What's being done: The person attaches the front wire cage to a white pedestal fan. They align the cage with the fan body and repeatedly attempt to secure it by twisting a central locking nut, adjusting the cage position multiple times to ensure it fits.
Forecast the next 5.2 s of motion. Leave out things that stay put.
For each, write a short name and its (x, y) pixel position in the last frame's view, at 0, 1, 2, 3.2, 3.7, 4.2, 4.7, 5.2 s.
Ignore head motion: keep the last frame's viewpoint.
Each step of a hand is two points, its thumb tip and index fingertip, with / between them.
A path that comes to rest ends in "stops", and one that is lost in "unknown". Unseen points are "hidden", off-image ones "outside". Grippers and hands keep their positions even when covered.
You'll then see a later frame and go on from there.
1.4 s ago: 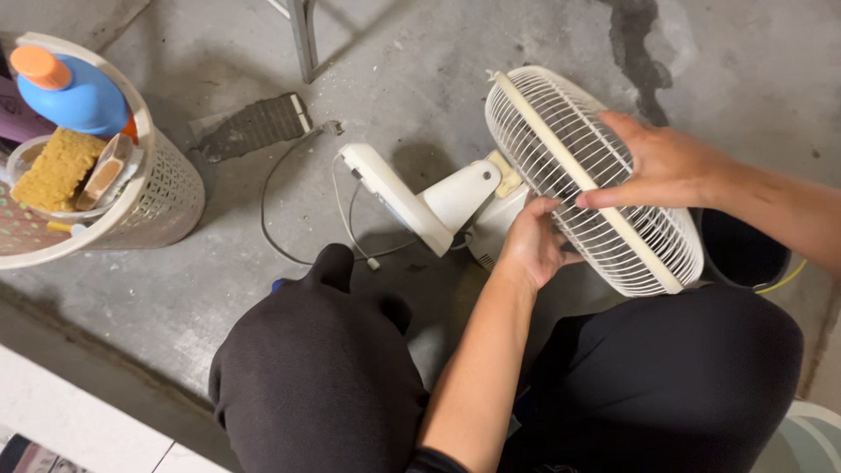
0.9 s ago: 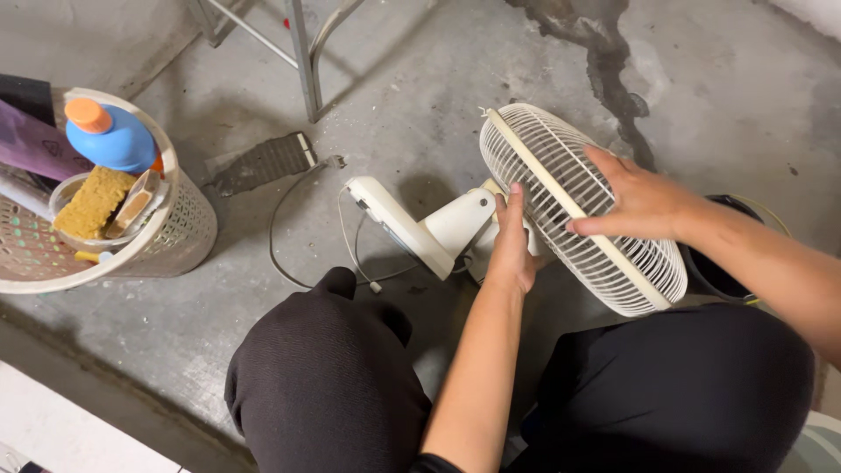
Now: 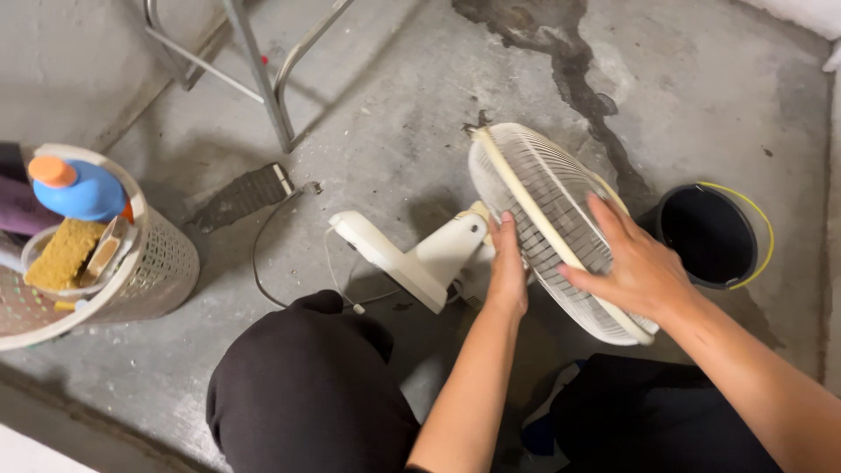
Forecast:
white electric fan with wire cage: (528, 236) (514, 196) (548, 209) (545, 205) (536, 207) (538, 210) (526, 207) (530, 208)
left hand: (504, 214)/(495, 213) (447, 134)/(445, 148) (507, 209)/(458, 193) (563, 274)/(547, 249) (595, 285)/(516, 221) (586, 283)/(517, 227) (516, 265)/(489, 247) (568, 266)/(534, 236)
right hand: (564, 276)/(596, 196) (621, 205)/(600, 211) (634, 243)/(634, 232) (618, 243)/(618, 207) (608, 240)/(612, 205) (600, 286)/(612, 190) (608, 290)/(621, 197) (620, 288)/(618, 195)

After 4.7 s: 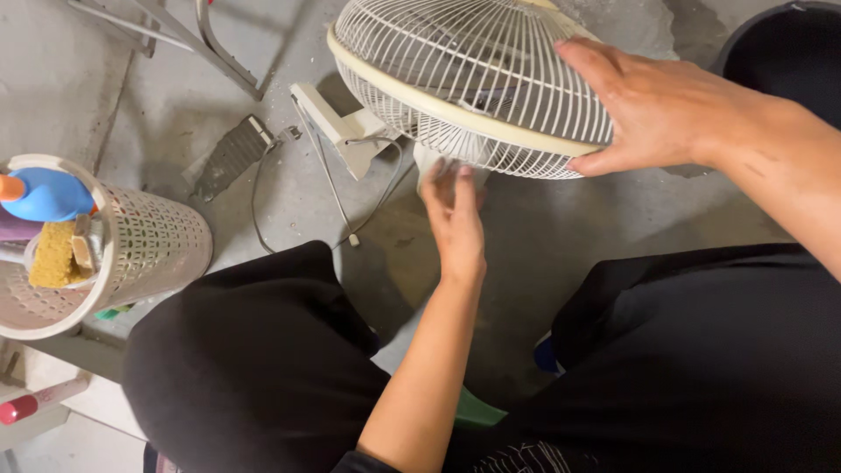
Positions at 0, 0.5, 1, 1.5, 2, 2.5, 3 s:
white electric fan with wire cage: (453, 95) (458, 94) (456, 92) (456, 93) (460, 94) (457, 97) (470, 99)
left hand: (461, 170)/(442, 156) (517, 154)/(488, 126) (498, 156)/(485, 131) (490, 137)/(487, 124) (492, 136)/(502, 117) (494, 150)/(464, 136) (506, 149)/(486, 131)
right hand: (577, 170)/(571, 35) (592, 163)/(568, 34) (596, 156)/(569, 31) (597, 154)/(566, 31) (602, 156)/(576, 31) (605, 160)/(575, 35) (539, 140)/(540, 18)

